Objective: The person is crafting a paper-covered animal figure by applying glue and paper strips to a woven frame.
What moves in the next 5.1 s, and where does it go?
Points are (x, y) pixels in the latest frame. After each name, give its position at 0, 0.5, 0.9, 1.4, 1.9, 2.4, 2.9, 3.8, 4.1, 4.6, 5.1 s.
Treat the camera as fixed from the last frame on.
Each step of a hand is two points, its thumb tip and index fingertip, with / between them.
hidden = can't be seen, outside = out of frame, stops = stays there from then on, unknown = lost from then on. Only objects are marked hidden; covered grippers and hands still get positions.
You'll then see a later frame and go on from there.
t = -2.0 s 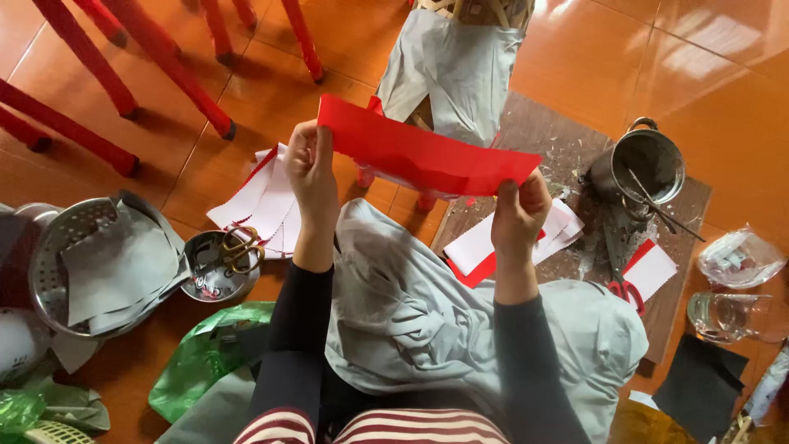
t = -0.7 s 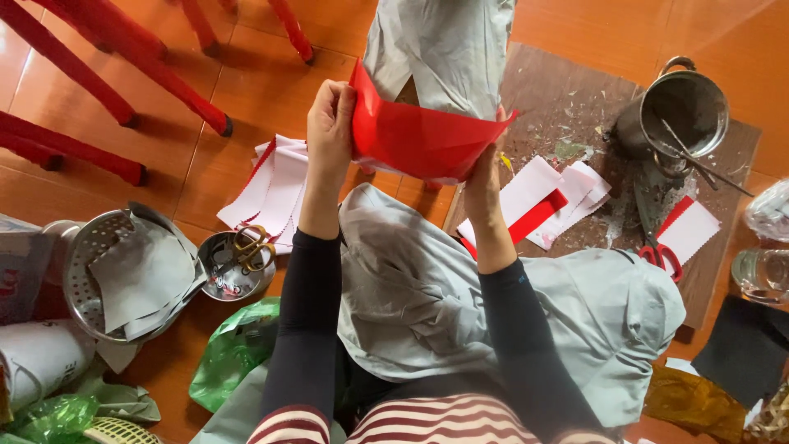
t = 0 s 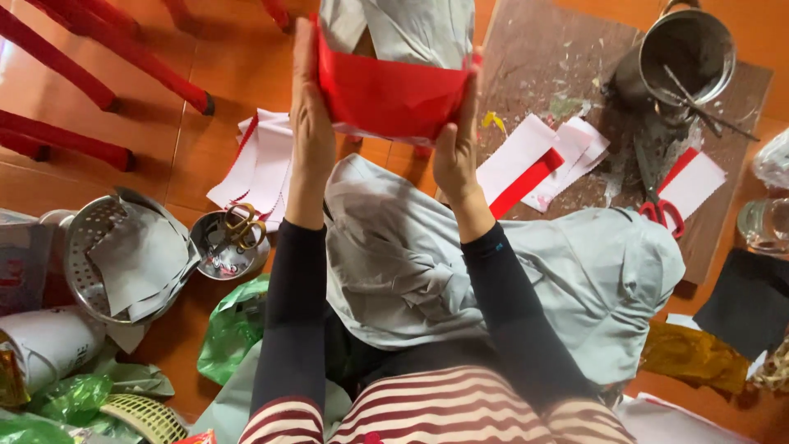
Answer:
paper-covered woven animal figure: (397, 37) (397, 37) (397, 37) (377, 95) (397, 52) (453, 53) (445, 59) (429, 55) (436, 53) (430, 53) (410, 61)
red paper strip with white back: (392, 99) (388, 96) (370, 100) (363, 108) (397, 103) (498, 116) (487, 101) (414, 125) (428, 128) (422, 131) (395, 122)
left hand: (300, 87)/(298, 33) (312, 85)/(324, 51) (276, 123)/(276, 112) (339, 152)/(331, 145) (364, 145)/(359, 134) (378, 153)/(378, 136) (396, 165)/(393, 145) (370, 128)/(366, 116) (365, 131)/(365, 123) (362, 128)/(361, 123) (354, 126)/(350, 110)
right hand: (448, 123)/(476, 74) (464, 113)/(476, 64) (507, 125)/(506, 89) (447, 173)/(447, 182) (425, 133)/(423, 120) (426, 171)/(426, 164) (462, 155)/(458, 148) (423, 129)/(429, 108) (415, 129)/(418, 110) (427, 148)/(427, 132) (411, 146)/(411, 134)

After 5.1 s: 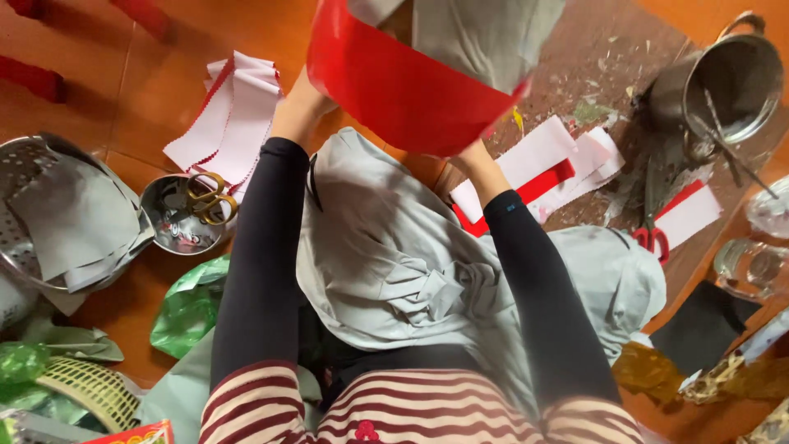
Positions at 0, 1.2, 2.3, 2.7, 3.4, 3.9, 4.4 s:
paper-covered woven animal figure: (444, 37) (426, 13) outside stops
red paper strip with white back: (407, 99) (407, 54) (378, 68) stops
red paper strip with white back: (524, 160) (524, 160) (520, 140) (515, 132) (510, 139) (496, 131) (492, 129)
thin glue brush stick: (721, 154) (721, 154) (723, 92) (733, 98) (685, 105) (528, 124) (500, 187)
left hand: (354, 78)/(352, 56) (340, 97)/(335, 85) (459, 164)/(454, 155) (455, 156)/(453, 153) (464, 162)/(463, 161) (466, 166)/(477, 156) (464, 170)/(472, 167)
right hand: (419, 120)/(420, 105) (466, 193)/(471, 172) (712, 133)/(710, 128) (719, 130)/(722, 131) (646, 136)/(619, 140) (528, 174)/(526, 144) (516, 234)/(509, 211)

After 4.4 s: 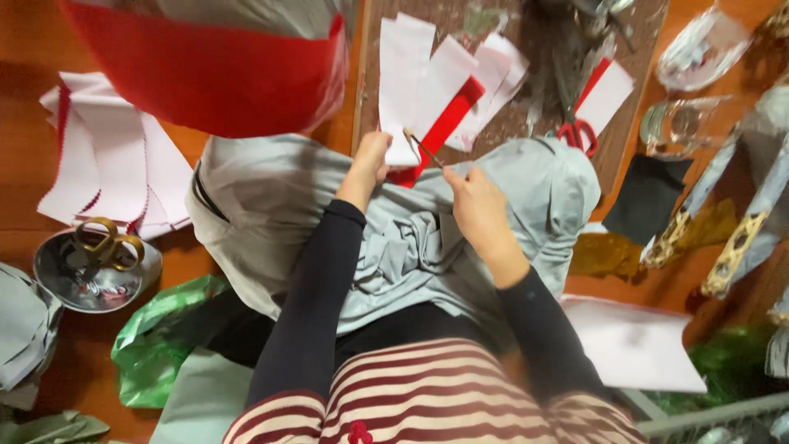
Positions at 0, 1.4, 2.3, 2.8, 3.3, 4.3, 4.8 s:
red paper strip with white back: (401, 89) (409, 97) (418, 126) (316, 166) outside outside (228, 2)
thin glue brush stick: (425, 150) (436, 70) (603, 34) stops
left hand: (393, 138)/(400, 133) (387, 154)/(388, 139) (401, 148)/(407, 138) (212, 199)/(181, 201) outside outside outside
right hand: (461, 189)/(447, 168) (444, 112)/(436, 101) (484, 127)/(469, 85) (415, 120)/(422, 113) (433, 19)/(384, 24) (374, 35)/(353, 28) (363, 42)/outside

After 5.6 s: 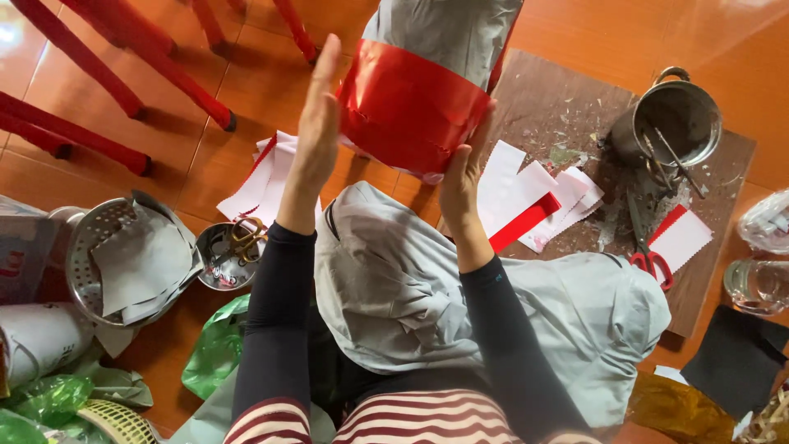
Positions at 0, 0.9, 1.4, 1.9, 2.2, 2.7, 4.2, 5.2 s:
red paper strip with white back: (413, 96) (415, 126) stops
red paper strip with white back: (498, 179) (498, 179) (495, 196) (496, 206) (497, 209) (498, 191) (497, 203) (515, 200)
thin glue brush stick: (656, 160) (656, 160) (673, 159) (689, 158) (664, 160) (608, 189) (532, 188) (656, 169)
left hand: (341, 92)/(337, 44) (317, 100)/(321, 77) (481, 233)/(467, 212) (473, 236)/(465, 218) (471, 230)/(467, 228) (482, 217)/(479, 220) (472, 233)/(474, 240) (483, 243)/(486, 237)
right hand: (463, 145)/(491, 105) (463, 148)/(490, 107) (499, 224)/(502, 227) (668, 193)/(669, 180) (630, 203)/(637, 190) (612, 194)/(600, 187) (528, 239)/(527, 214) (643, 186)/(632, 183)

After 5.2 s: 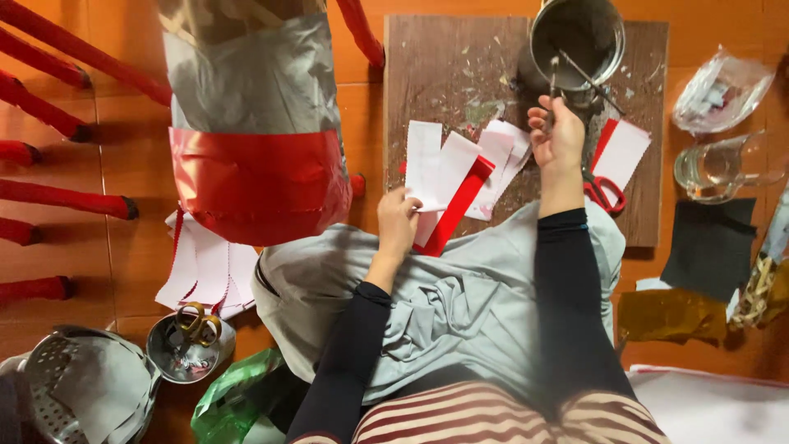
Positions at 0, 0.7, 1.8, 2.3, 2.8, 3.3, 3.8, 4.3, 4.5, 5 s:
red paper strip with white back: (424, 164) (364, 171) (240, 88) (244, 87) (257, 142) stops
left hand: (416, 213)/(416, 207) (288, 203)/(276, 206) (178, 113)/(188, 75) (177, 121)/(195, 89) (139, 168)/(130, 146) (394, 258)/(395, 246) (251, 340)/(247, 336) (262, 340)/(244, 339) (213, 363)/(199, 365) (156, 354)/(155, 358)
right hand: (553, 97)/(542, 97) (412, 162)/(415, 151) (323, 113)/(327, 67) (329, 129)/(329, 70) (371, 159)/(385, 101) (399, 251)/(390, 239) (422, 217)/(415, 205) (419, 218)/(413, 205) (422, 216)/(416, 204) (425, 220)/(421, 207)

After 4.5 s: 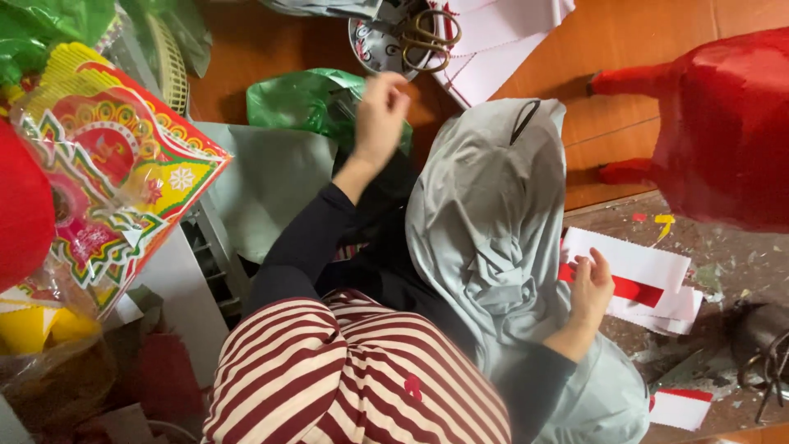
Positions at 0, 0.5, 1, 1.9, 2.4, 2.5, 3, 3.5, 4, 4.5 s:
red-handled scissors: (668, 402) (668, 402) (668, 402) (668, 402) (668, 402) (668, 402) (659, 408) outside (540, 386) (552, 387)
grey paper sheet: outside outside outside (616, 229) outside outside (745, 351) (766, 340) (778, 406) (732, 422)
left hand: (405, 95)/(402, 83) (360, 17)/(354, 18) (366, 21)/(362, 18) (551, 296)/(582, 282) (591, 245)/(610, 241) (604, 240)/(610, 242) (599, 253)/(611, 243) (614, 252)/(620, 246) (596, 291)/(601, 287) (566, 304)/(568, 304)
right hand: (584, 258)/(591, 247) (576, 261)/(582, 251) (577, 263)/(584, 255) (591, 281)/(596, 267) (661, 355)/(683, 340) (686, 361)/(704, 343) (635, 417)/(651, 421) outside (522, 386)/(540, 369) (540, 395)/(535, 371)

